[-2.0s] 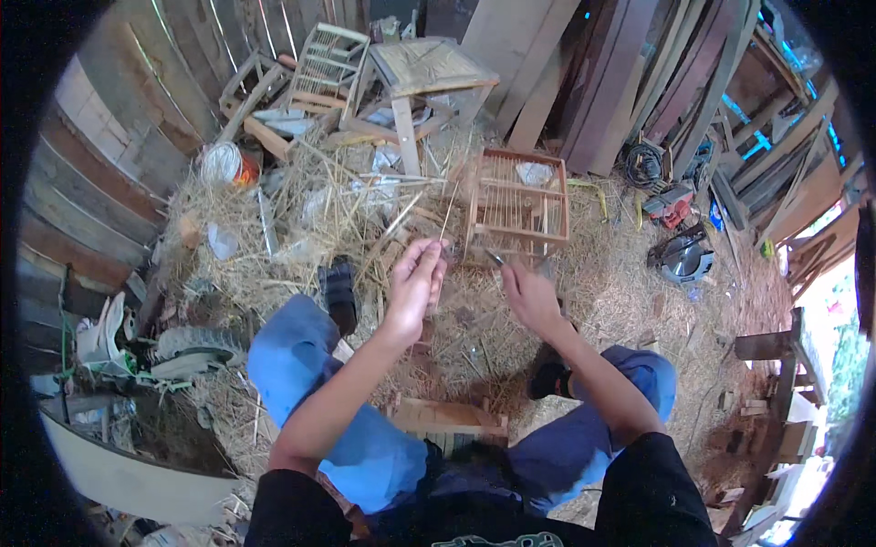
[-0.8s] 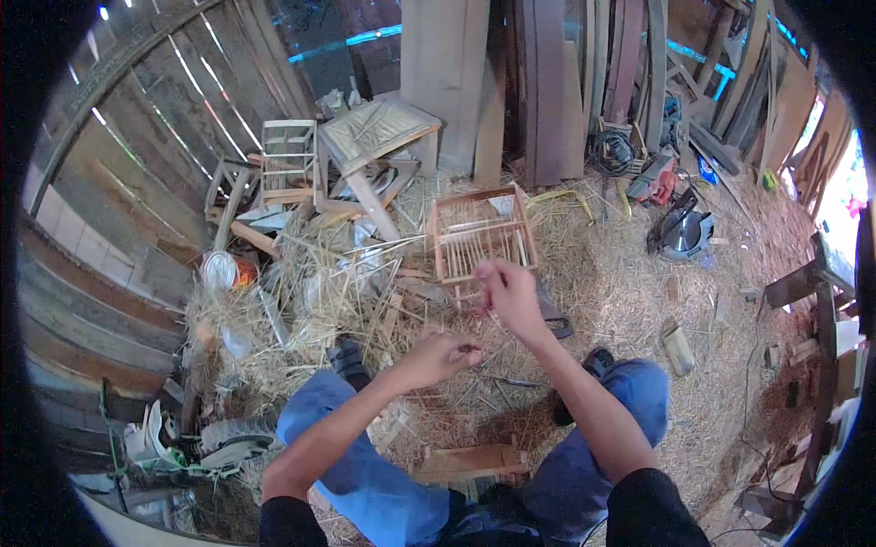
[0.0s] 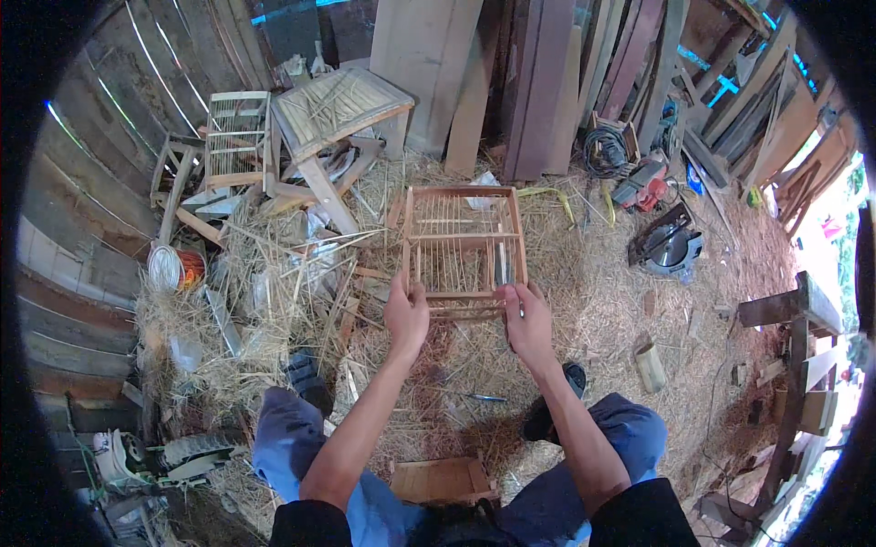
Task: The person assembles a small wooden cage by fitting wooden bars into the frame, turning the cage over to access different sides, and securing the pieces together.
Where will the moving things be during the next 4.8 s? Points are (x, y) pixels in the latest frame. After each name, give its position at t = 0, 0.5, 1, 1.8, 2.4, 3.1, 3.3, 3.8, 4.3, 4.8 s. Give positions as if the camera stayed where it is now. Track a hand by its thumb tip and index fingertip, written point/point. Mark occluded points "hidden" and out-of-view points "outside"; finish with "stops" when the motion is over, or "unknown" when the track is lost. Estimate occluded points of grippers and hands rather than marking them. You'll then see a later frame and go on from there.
small wooden cage: (463, 252) (461, 300) (448, 299) (454, 300) (465, 295) (437, 346) (424, 352) (384, 341) stops
thin wooden stick: hidden hidden hidden hidden hidden (542, 366) (508, 372) (419, 381) (431, 403) (436, 400)
left hand: (421, 284)/(404, 272) (393, 344)/(381, 329) (379, 406)/(357, 383) (337, 344)/(357, 338) (392, 343)/(368, 311) (370, 369)/(361, 344) (353, 366)/(346, 351) (332, 350)/(321, 347) (331, 354)/(324, 348) (331, 356)/(326, 353)
right hand: (511, 287)/(504, 292) (578, 303)/(552, 304) (571, 287)/(546, 267) (600, 306)/(568, 279) (596, 304)/(559, 291) (537, 330)/(526, 330) (525, 338)/(524, 321) (431, 395)/(447, 394) (436, 403)/(446, 403) (441, 400)/(450, 397)

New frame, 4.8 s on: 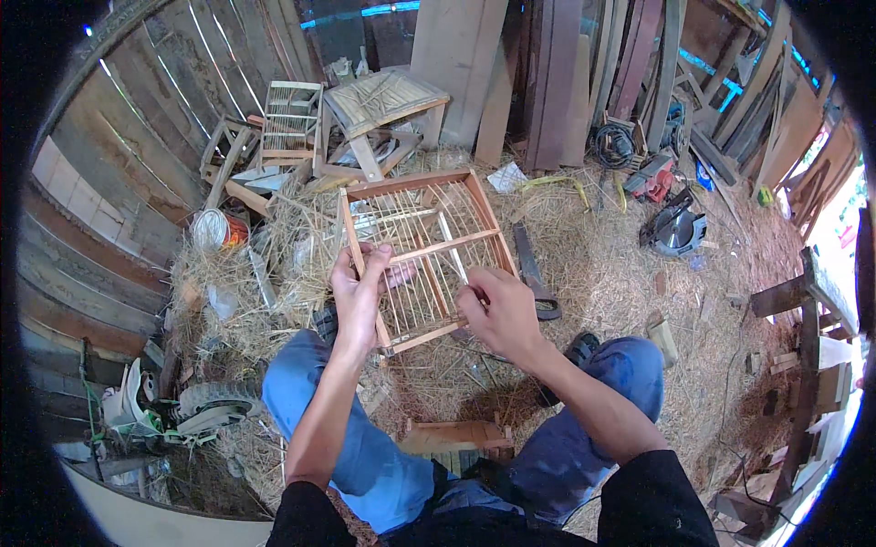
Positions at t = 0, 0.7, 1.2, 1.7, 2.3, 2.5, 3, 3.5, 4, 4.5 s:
small wooden cage: (426, 261) (441, 270) (437, 266) (437, 269) (437, 277) (434, 282) (450, 293) (467, 300) (465, 296) (461, 302)
thin wooden stick: (463, 294) (475, 286) (475, 289) (476, 307) (484, 318) (480, 322) (505, 354) (509, 339) (513, 327) (513, 325)
left hand: (382, 245)/(376, 249) (407, 263)/(398, 257) (398, 257)/(392, 257) (401, 259)/(394, 261) (422, 271)/(412, 271) (417, 274)/(406, 272) (432, 282)/(423, 277) (456, 291)/(444, 282) (462, 291)/(452, 285) (461, 293)/(452, 283)
right hand: (467, 293)/(475, 293) (469, 287)/(478, 286) (475, 289)/(482, 280) (468, 287)/(477, 289) (478, 274)/(481, 277) (470, 277)/(475, 280) (480, 264)/(485, 265) (502, 253)/(505, 255) (510, 243)/(514, 245) (509, 233)/(513, 238)

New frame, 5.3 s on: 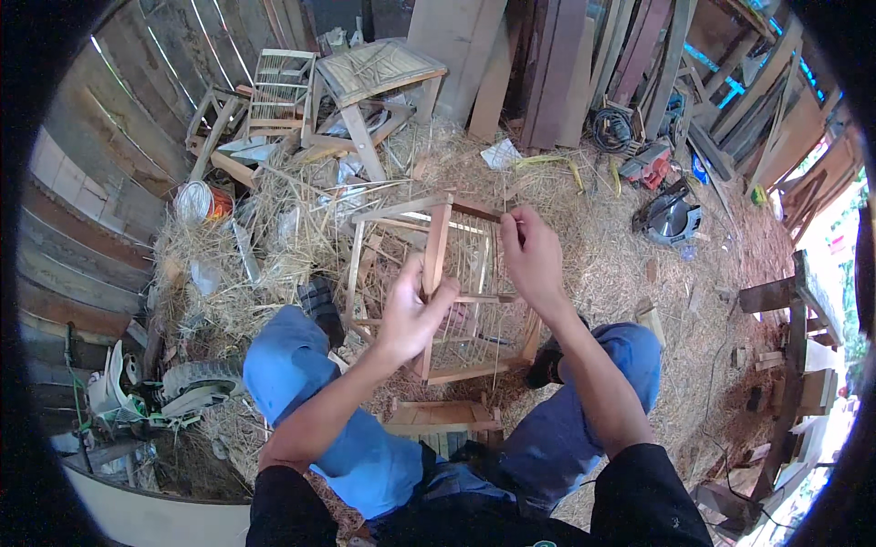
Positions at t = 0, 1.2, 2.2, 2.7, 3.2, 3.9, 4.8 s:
small wooden cage: (446, 287) (448, 294) (467, 294) (419, 251) (449, 247) (456, 259) (431, 316)
thin wooden stick: (501, 280) (544, 149) (540, 126) (523, 172) (539, 155) (512, 179) (458, 235)
left hand: (449, 282)/(440, 269) (446, 283)/(444, 275) (430, 267)/(433, 265) (336, 218)/(349, 223) (357, 216)/(372, 217) (471, 279)/(462, 272) (408, 236)/(412, 247)
right hand: (503, 221)/(505, 224) (525, 200)/(526, 206) (528, 205)/(528, 212) (507, 224)/(496, 233) (541, 203)/(530, 206) (510, 209)/(497, 210) (462, 253)/(463, 260)

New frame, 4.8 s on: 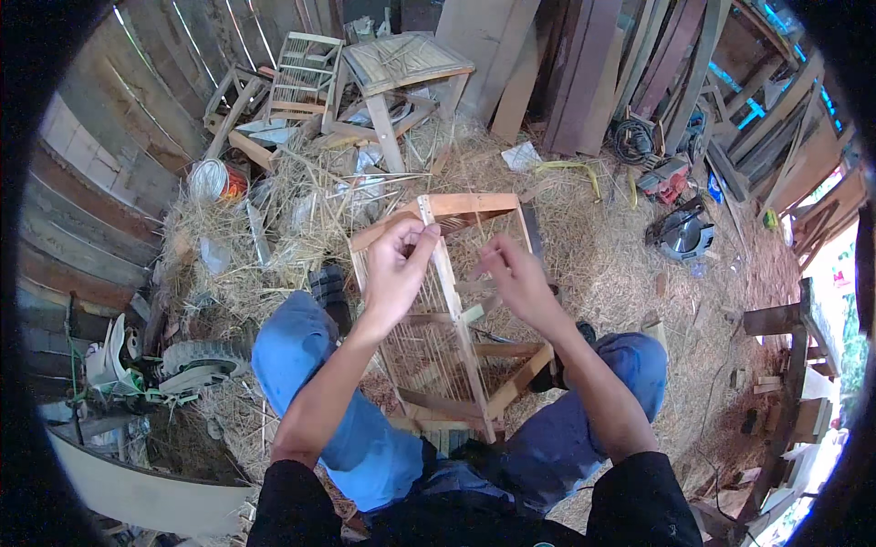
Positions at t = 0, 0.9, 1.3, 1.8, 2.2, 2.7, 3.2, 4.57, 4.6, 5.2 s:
small wooden cage: (449, 312) (496, 287) (506, 267) (469, 296) (462, 244) (480, 268) (482, 265) (477, 268) (473, 267) (449, 256)
thin wooden stick: (482, 232) (531, 147) (542, 129) (514, 145) (494, 157) (506, 132) (583, 195) (571, 161) (566, 152) (535, 236)
left hand: (433, 229)/(435, 241) (467, 271)/(453, 209) (462, 255)/(449, 252) (454, 259)/(440, 264) (421, 231)/(410, 238) (474, 265)/(470, 231) (439, 239)/(437, 246) (416, 216)/(412, 206) (411, 214)/(406, 204) (344, 202)/(351, 179)
right hand: (485, 251)/(485, 259) (499, 221)/(498, 231) (509, 205)/(504, 219) (484, 237)/(484, 248) (506, 233)/(508, 240) (507, 231)/(513, 237) (576, 205)/(552, 212) (562, 199)/(545, 208) (562, 198)/(542, 206) (546, 199)/(529, 209)

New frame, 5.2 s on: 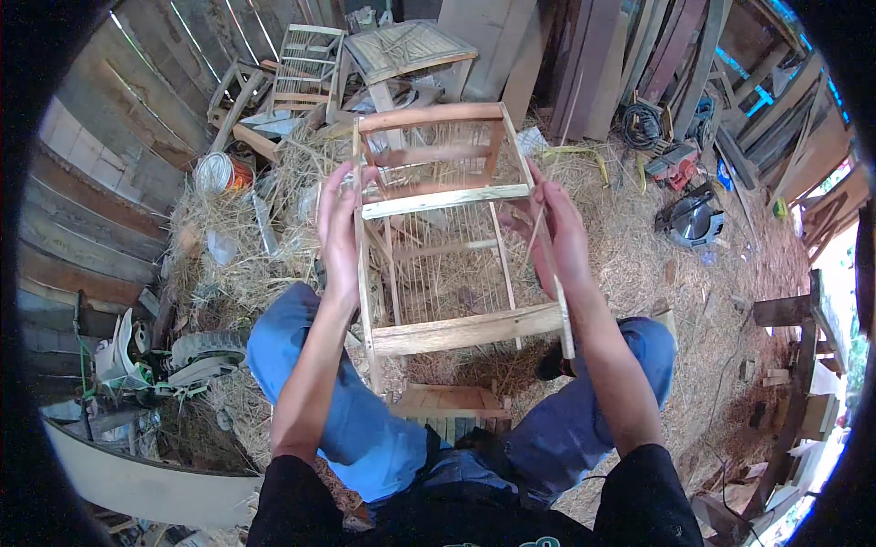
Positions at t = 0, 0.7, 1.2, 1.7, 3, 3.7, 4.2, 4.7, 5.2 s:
small wooden cage: (452, 239) (472, 320) (476, 320) (476, 318) (475, 161) (469, 162) (449, 187) (485, 291) (467, 264)
thin wooden stick: (539, 219) (547, 246) (552, 246) (553, 244) (585, 231) (567, 220) (567, 218) (548, 231) (573, 204)
left hand: (344, 187)/(352, 165) (379, 210)/(398, 212) (392, 212)/(404, 212) (398, 211)/(409, 216) (341, 202)/(370, 201) (335, 221)/(363, 252) (352, 183)/(370, 189) (495, 268)/(494, 264) (492, 238)/(483, 225)
right hand: (551, 181)/(533, 191) (541, 218)/(538, 230) (550, 218)/(546, 230) (555, 213)/(549, 223) (587, 194)/(576, 199) (592, 190)/(576, 202) (575, 181)/(558, 188) (541, 210)/(531, 216) (579, 183)/(562, 184)

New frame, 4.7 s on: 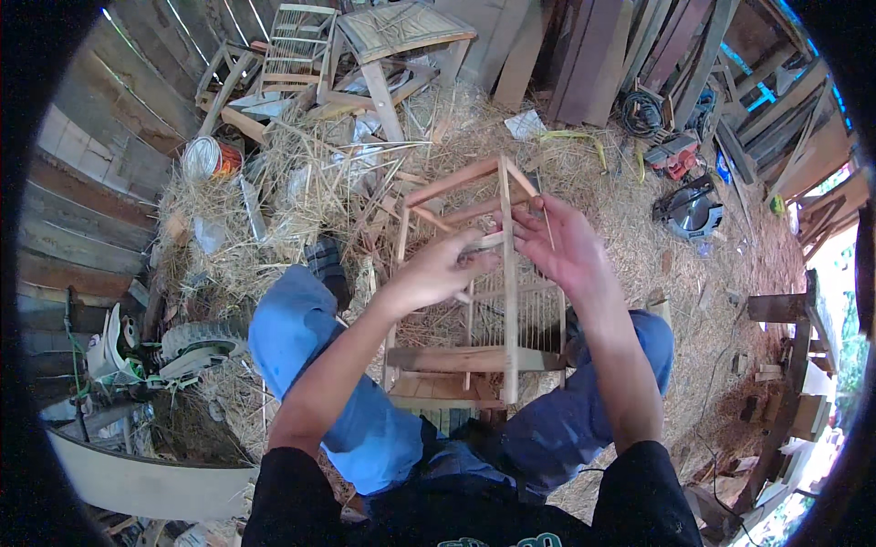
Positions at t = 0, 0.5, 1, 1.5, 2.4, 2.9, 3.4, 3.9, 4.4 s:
small wooden cage: (479, 280) (461, 253) (431, 272) (390, 257) (455, 295) (423, 272) (422, 283) stops
thin wooden stick: (546, 219) (574, 191) (509, 192) (498, 232) (450, 240) (596, 312) stops
left hand: (489, 256)/(488, 252) (487, 225)/(477, 211) (429, 208)/(417, 211) (407, 201)/(365, 158) (476, 240)/(461, 268) (451, 245)/(445, 220) (446, 240)/(447, 212) (446, 241)/(446, 215) (445, 241)/(438, 215)
right hand: (539, 196)/(528, 202) (582, 170)/(563, 169) (546, 227)/(539, 218) (543, 250)/(543, 250) (477, 265)/(486, 261) (504, 253)/(507, 247) (514, 264)/(513, 253) (518, 269)/(520, 259) (505, 272)/(509, 266)

